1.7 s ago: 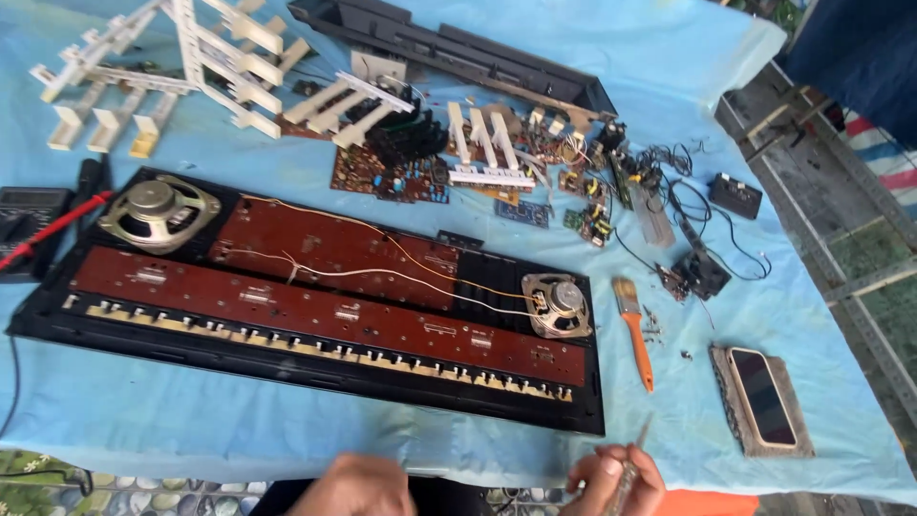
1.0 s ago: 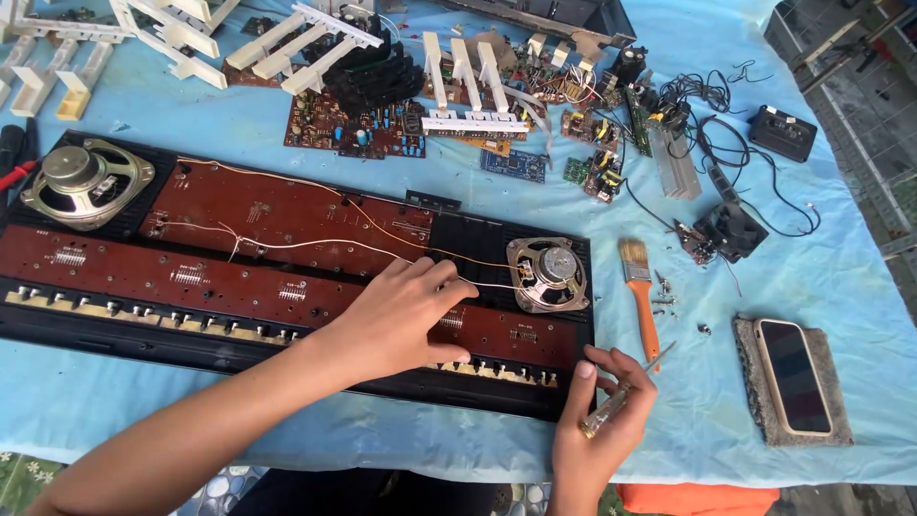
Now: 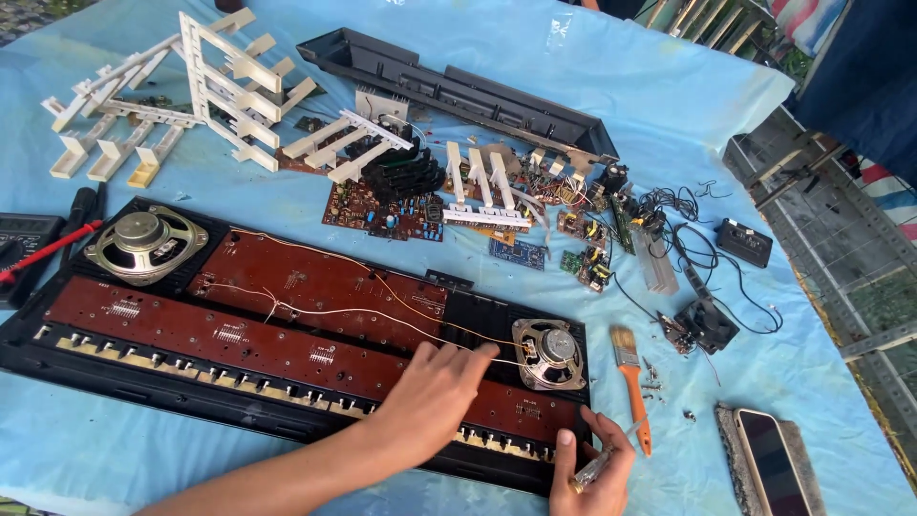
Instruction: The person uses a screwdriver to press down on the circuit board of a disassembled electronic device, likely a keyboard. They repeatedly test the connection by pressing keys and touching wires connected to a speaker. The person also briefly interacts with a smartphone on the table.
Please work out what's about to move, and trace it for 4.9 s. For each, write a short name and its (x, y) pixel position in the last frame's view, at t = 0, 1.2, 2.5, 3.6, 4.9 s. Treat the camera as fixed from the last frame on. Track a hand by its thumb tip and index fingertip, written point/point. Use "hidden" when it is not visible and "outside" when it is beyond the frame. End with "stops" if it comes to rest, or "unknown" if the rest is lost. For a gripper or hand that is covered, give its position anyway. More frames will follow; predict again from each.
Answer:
left hand: (451, 399)/(493, 349) (452, 397)/(493, 359) (468, 394)/(492, 362) (445, 404)/(488, 348) (452, 324)/(457, 302)

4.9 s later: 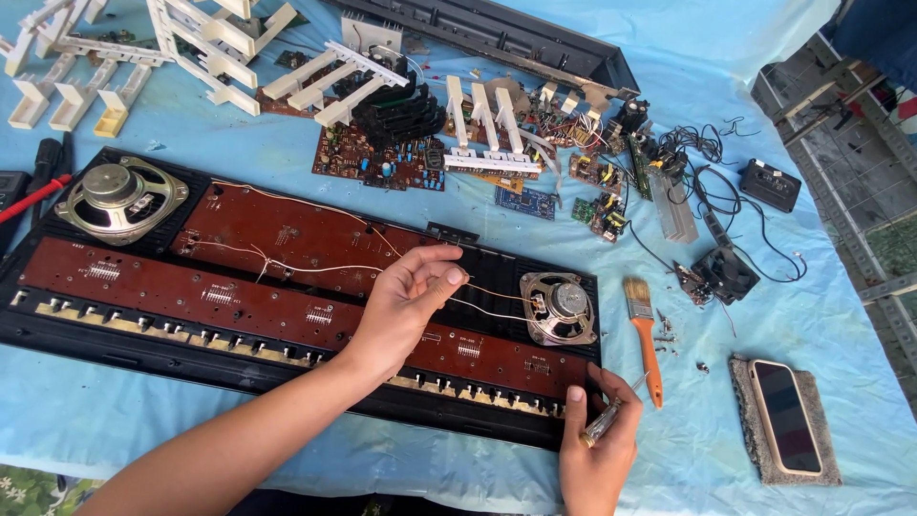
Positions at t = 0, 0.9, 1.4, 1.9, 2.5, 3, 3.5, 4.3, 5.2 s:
left hand: (457, 278)/(462, 254) (456, 280)/(448, 270) (454, 279)/(445, 275) (464, 286)/(456, 279) (488, 339)/(485, 306) (500, 382)/(488, 349) (518, 445)/(530, 455) (468, 342)/(499, 314) (472, 358)/(502, 321)

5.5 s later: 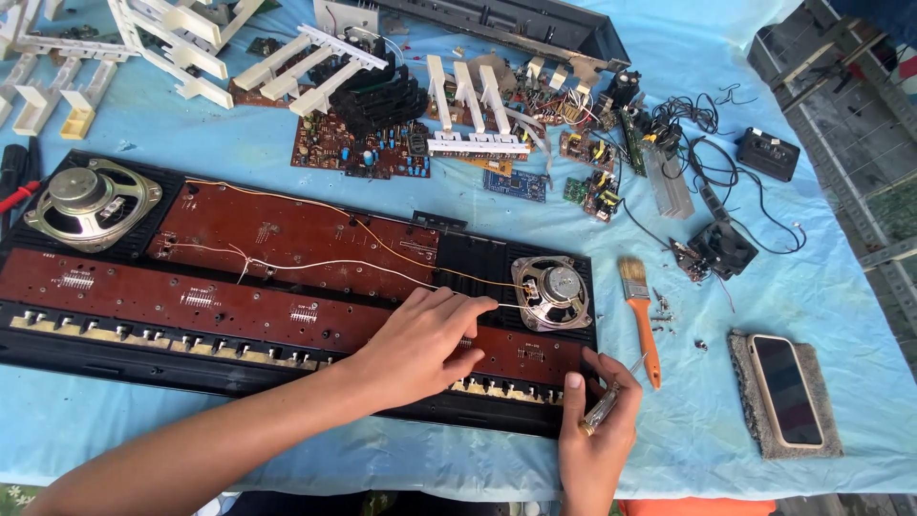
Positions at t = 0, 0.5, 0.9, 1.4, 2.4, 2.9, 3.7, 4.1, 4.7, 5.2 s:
clear-handled screwdriver: (606, 401) (609, 400) (607, 401) (605, 402) (609, 403) (609, 401) (607, 396) (615, 382) (623, 369) (613, 378)
left hand: (479, 354)/(494, 309) (464, 334)/(490, 294) (448, 341)/(491, 299) (465, 340)/(492, 308) (433, 356)/(485, 310) (445, 341)/(501, 286) (453, 342)/(502, 283) (463, 347)/(504, 304) (459, 352)/(495, 316) (460, 350)/(489, 295)
right hand: (576, 378)/(601, 362) (577, 378)/(601, 362) (577, 378)/(600, 363) (576, 379)/(598, 364) (580, 381)/(603, 364) (578, 376)/(599, 361) (577, 372)/(601, 356) (576, 359)/(604, 353) stops

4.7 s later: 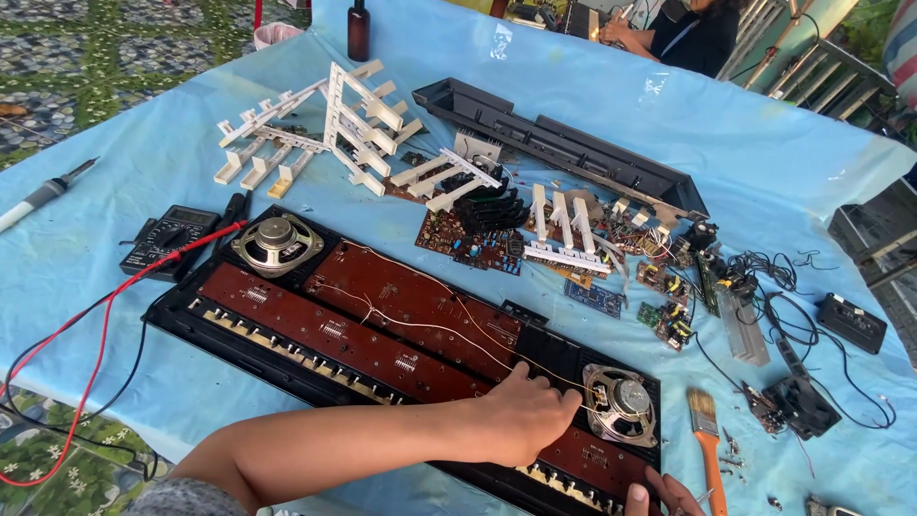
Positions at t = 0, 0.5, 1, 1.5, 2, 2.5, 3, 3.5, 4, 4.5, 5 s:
clear-handled screwdriver: (685, 509) (674, 515) outside stops
left hand: (527, 436)/(565, 412) (526, 436)/(561, 391) (524, 450)/(573, 408) (519, 452)/(572, 410) (533, 433)/(570, 391) (519, 439)/(569, 411) (526, 426)/(556, 420) (532, 423)/(564, 401) (541, 430)/(561, 413) (542, 432)/(566, 396) (529, 431)/(563, 387)

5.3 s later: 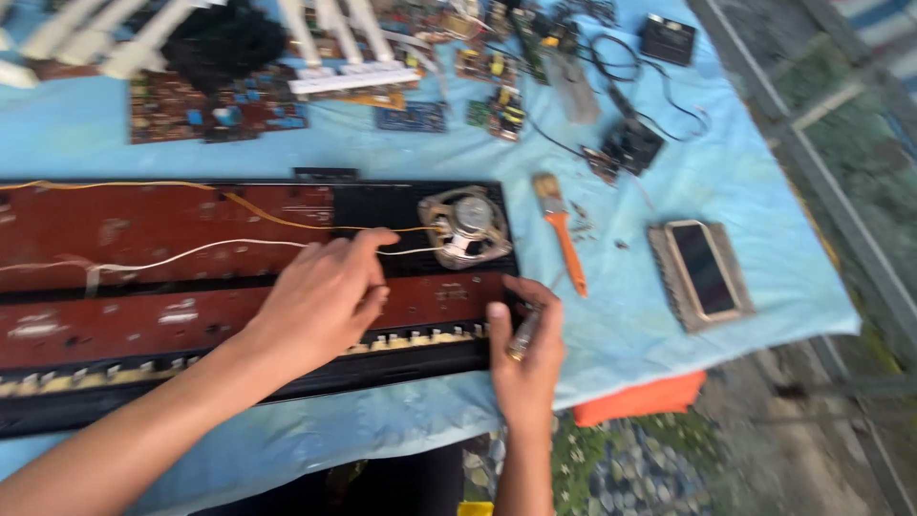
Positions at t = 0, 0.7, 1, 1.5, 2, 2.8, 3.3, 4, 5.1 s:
left hand: (378, 299)/(397, 248) (369, 295)/(388, 252) (371, 274)/(386, 239) (372, 300)/(391, 253) (381, 300)/(396, 255) (367, 298)/(389, 263) (374, 300)/(389, 265) (372, 303)/(391, 266) (348, 302)/(383, 274)

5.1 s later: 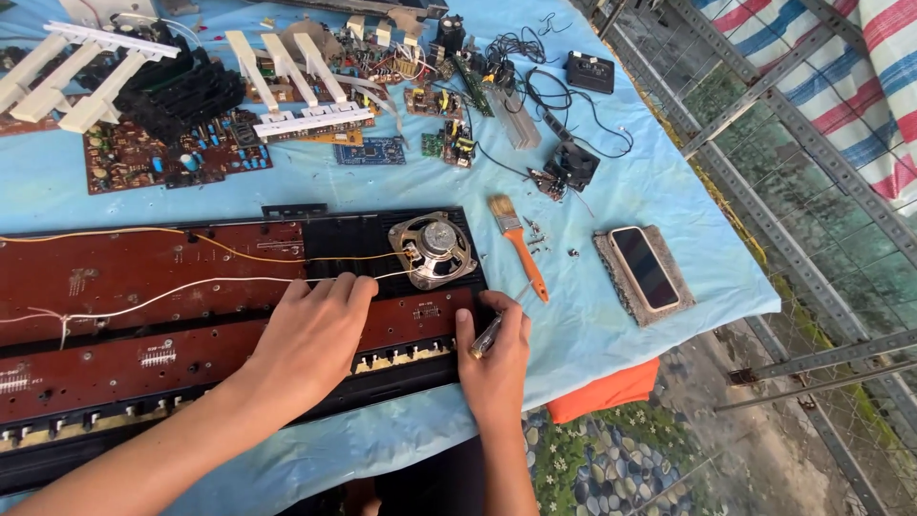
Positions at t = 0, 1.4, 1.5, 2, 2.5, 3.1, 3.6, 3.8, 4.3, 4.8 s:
left hand: (328, 328)/(360, 297) (337, 348)/(394, 295) (338, 342)/(395, 295) (333, 338)/(388, 289) (320, 342)/(377, 293) (377, 311)/(378, 317) (377, 314)/(379, 326) (379, 313)/(390, 314) (380, 314)/(387, 310) (343, 262)/(354, 228)

